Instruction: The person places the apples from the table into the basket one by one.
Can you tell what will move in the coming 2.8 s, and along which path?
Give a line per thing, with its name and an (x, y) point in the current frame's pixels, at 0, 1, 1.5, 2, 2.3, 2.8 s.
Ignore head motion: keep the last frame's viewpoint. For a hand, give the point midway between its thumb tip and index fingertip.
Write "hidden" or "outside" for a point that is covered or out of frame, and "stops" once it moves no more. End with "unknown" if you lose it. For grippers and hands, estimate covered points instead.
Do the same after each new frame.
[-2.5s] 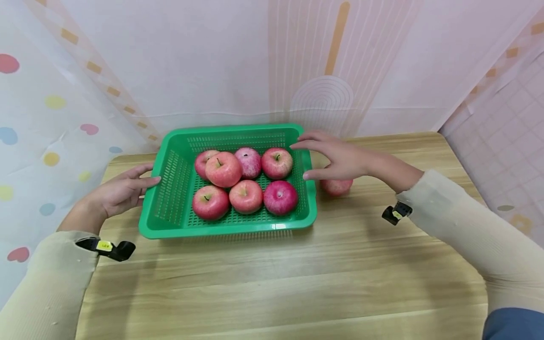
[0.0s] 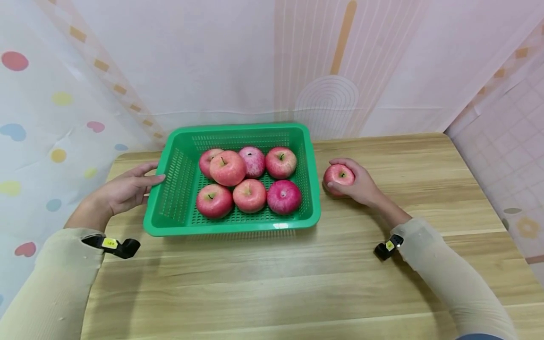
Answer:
red apple: (339, 178) (338, 175) (340, 160) (334, 150) (327, 145) (314, 137)
right hand: (317, 173) (315, 168) (317, 154) (310, 143) (301, 139) (289, 131)

